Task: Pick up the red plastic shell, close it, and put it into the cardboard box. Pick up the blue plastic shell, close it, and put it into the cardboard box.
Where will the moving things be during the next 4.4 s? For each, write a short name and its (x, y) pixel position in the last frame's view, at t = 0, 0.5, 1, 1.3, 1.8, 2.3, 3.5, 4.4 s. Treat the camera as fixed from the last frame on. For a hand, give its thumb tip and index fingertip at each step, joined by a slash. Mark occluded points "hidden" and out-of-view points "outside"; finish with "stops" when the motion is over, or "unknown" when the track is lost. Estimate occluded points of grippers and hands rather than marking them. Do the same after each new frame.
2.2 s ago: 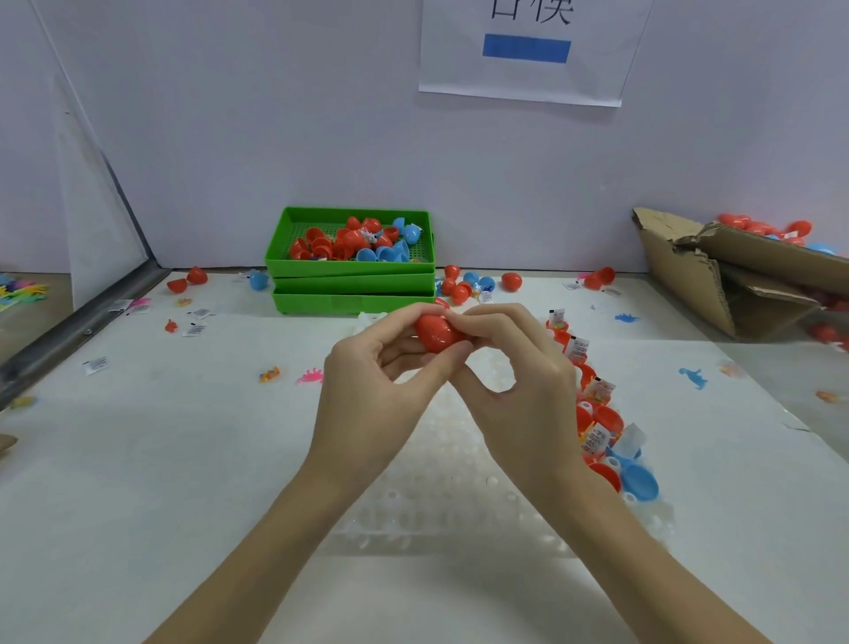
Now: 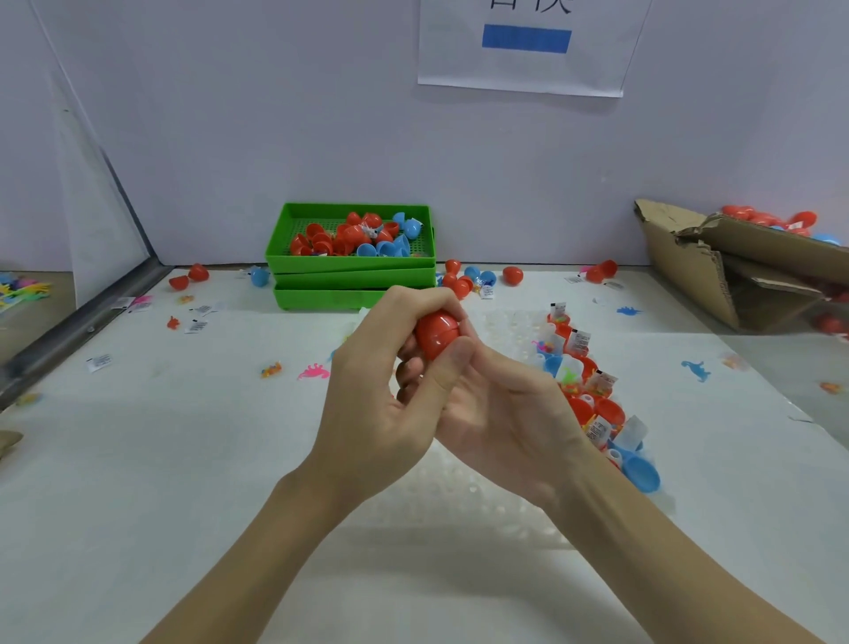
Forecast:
red plastic shell: hidden hidden (423, 311) (426, 309) (335, 210) hidden hidden hidden
blue plastic shell: (552, 359) (552, 359) (552, 359) (552, 359) (552, 359) (552, 359) (448, 350) (434, 324)

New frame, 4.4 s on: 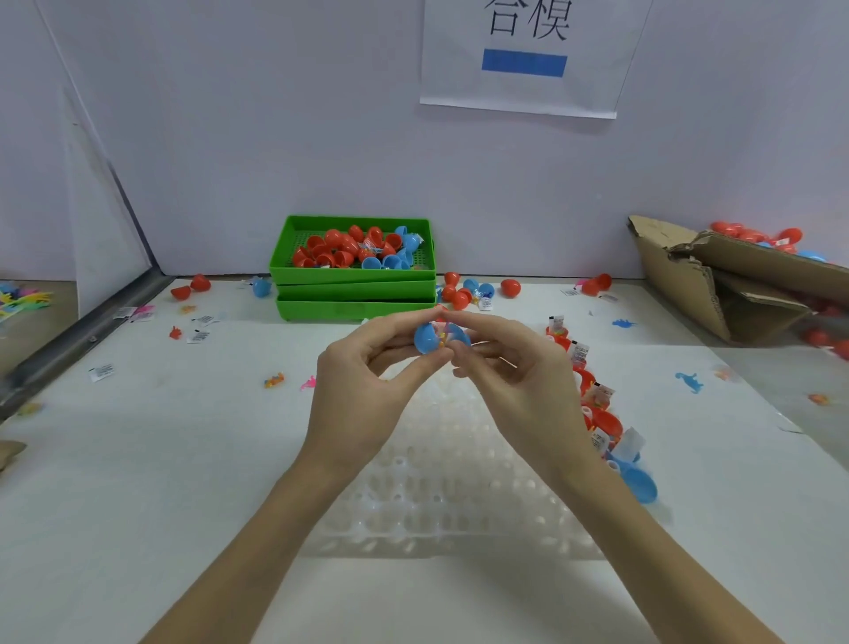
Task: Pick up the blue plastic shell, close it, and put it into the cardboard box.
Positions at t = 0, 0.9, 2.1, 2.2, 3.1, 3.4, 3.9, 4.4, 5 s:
left hand: (450, 350)/(439, 307) (431, 337)/(429, 320) (407, 314)/(419, 312) (404, 311)/(417, 311) (426, 343)/(440, 332) (433, 338)/(423, 299) (434, 349)/(437, 301) (437, 348)/(437, 313) (433, 335)/(426, 331)
right hand: (454, 347)/(451, 309) (438, 351)/(444, 307) (437, 348)/(444, 317) (438, 347)/(444, 316) (437, 351)/(449, 308) (442, 345)/(445, 315) (456, 337)/(453, 313) (450, 345)/(445, 319) (453, 335)/(451, 316)

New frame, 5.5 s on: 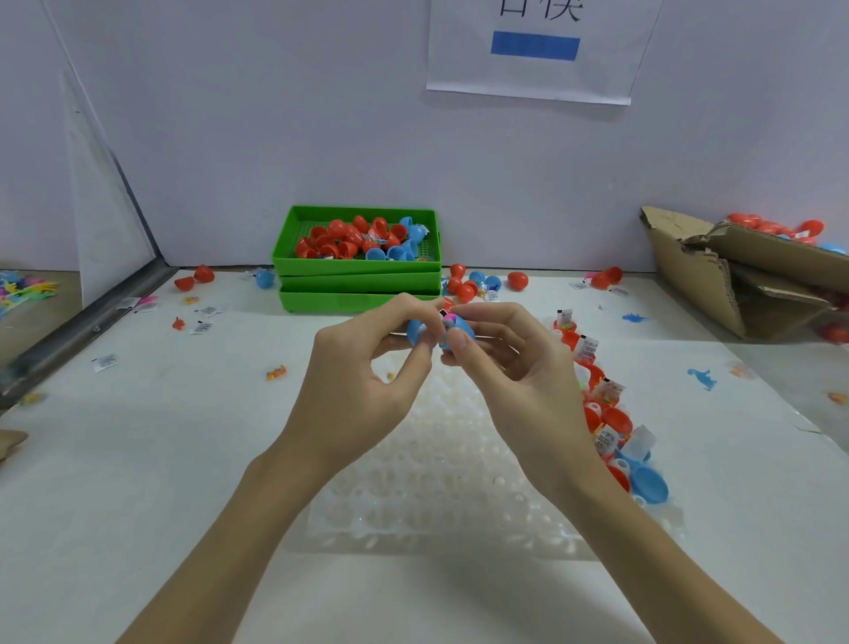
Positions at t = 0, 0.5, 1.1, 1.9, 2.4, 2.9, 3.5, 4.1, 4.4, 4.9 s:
blue plastic shell: (440, 331) (444, 331) (443, 330) (441, 337) (463, 349) (470, 335) (460, 351) (451, 351) (454, 347) (455, 340)
left hand: (432, 333)/(439, 324) (442, 339)/(453, 321) (445, 354)/(439, 303) (445, 355)/(436, 310) (451, 365)/(450, 325) (457, 360)/(458, 310) (479, 384)/(476, 330) (483, 354)/(462, 328) (478, 346)/(466, 326) (486, 352)/(477, 307)
right hand: (450, 335)/(454, 312) (455, 333)/(456, 310) (467, 329)/(452, 301) (451, 348)/(445, 308) (437, 353)/(445, 343) (456, 340)/(450, 330) (469, 345)/(411, 335) (450, 340)/(390, 352) (466, 331)/(405, 351) (470, 327)/(415, 333)

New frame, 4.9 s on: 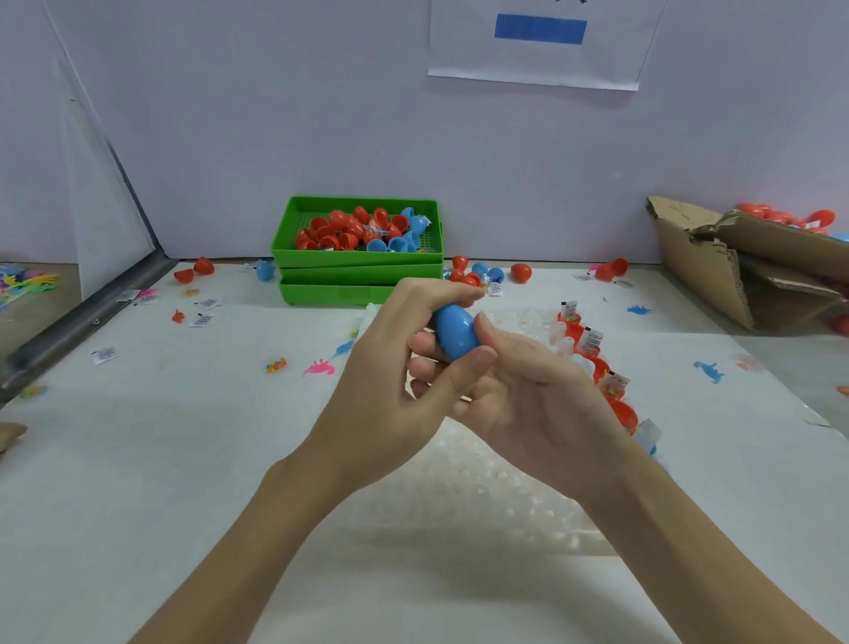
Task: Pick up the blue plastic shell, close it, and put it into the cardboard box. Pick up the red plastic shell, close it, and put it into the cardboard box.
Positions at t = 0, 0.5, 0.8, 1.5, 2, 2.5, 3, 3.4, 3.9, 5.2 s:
blue plastic shell: (456, 332) (451, 337) (466, 325) (458, 334) (459, 325) (747, 208) stops
red plastic shell: (572, 321) (572, 321) (572, 321) (572, 321) (572, 321) (572, 321) (575, 324) (571, 299) (469, 349) (465, 330)
left hand: (489, 344)/(479, 298) (472, 340)/(461, 320) (447, 316)/(465, 285) (442, 325)/(457, 326) (428, 313)/(439, 327) (404, 313)/(432, 347) (410, 324)/(436, 359) (420, 335)/(435, 359) (476, 372)/(458, 345) (466, 350)/(456, 310)
right hand: (472, 318)/(416, 324) (472, 315)/(414, 335) (448, 325)/(442, 314) (441, 356)/(453, 299) (454, 339)/(459, 296) (587, 235)/(584, 240) (565, 313)/(566, 308) (568, 276)/(578, 286) (477, 331)/(479, 331) (489, 323)/(464, 308)

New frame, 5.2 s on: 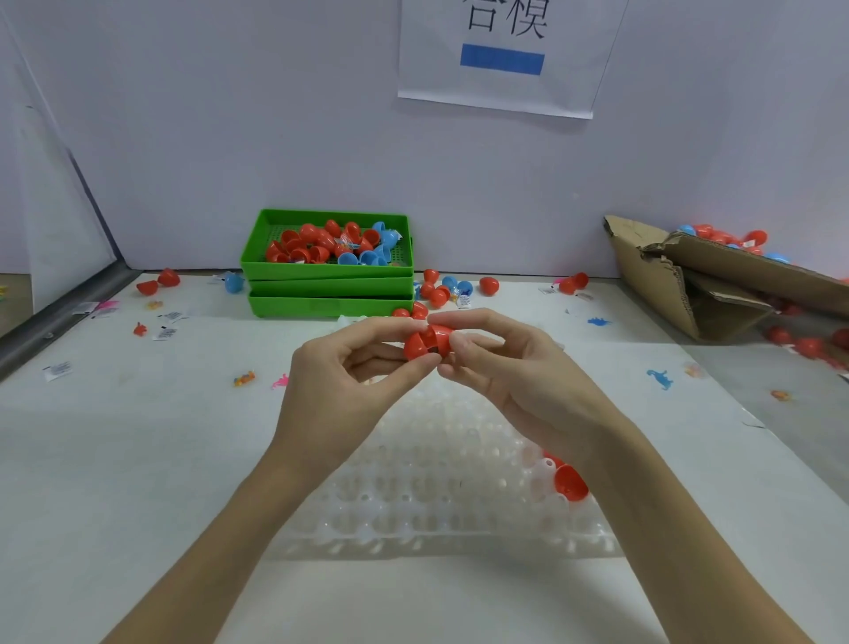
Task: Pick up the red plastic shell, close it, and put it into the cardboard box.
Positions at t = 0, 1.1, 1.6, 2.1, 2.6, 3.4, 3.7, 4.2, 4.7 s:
red plastic shell: (428, 343) (420, 334) stops
left hand: (431, 361)/(422, 323) (418, 359)/(412, 303) (415, 339)/(406, 303) (411, 341)/(410, 306) (417, 343)/(411, 317) (414, 341)/(407, 329) (413, 336)/(401, 295) (414, 346)/(414, 334) (418, 352)/(408, 305)
right hand: (453, 335)/(430, 321) (439, 344)/(425, 311) (442, 329)/(423, 298) (445, 329)/(429, 299) (436, 327)/(425, 306) (432, 329)/(419, 315) (433, 329)/(424, 310) (433, 332)/(422, 320) (439, 333)/(422, 305)

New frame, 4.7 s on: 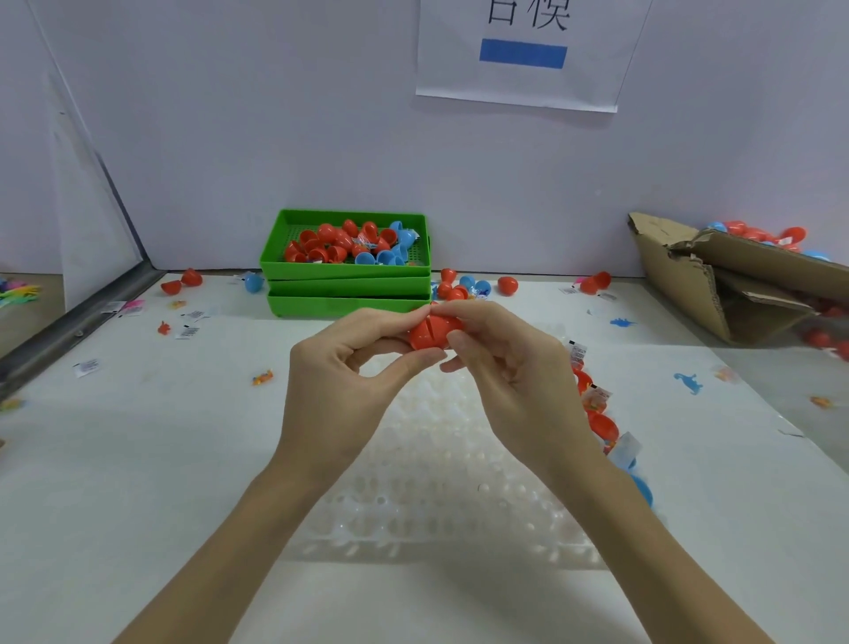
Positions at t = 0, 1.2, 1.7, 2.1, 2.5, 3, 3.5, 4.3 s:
red plastic shell: (435, 332) (435, 323) (438, 320) (448, 328) (460, 353) (462, 358) (440, 348) (435, 335)
left hand: (436, 353)/(425, 305) (434, 342)/(428, 298) (439, 343)/(425, 292) (440, 335)/(439, 310) (445, 347)/(473, 351) (448, 348)/(476, 357) (429, 341)/(431, 337) (413, 329)/(431, 312)
right hand: (457, 334)/(440, 305) (454, 325)/(446, 299) (454, 321)/(452, 296) (464, 312)/(458, 312) (477, 304)/(472, 358) (469, 304)/(466, 353) (454, 322)/(452, 330) (426, 345)/(456, 318)

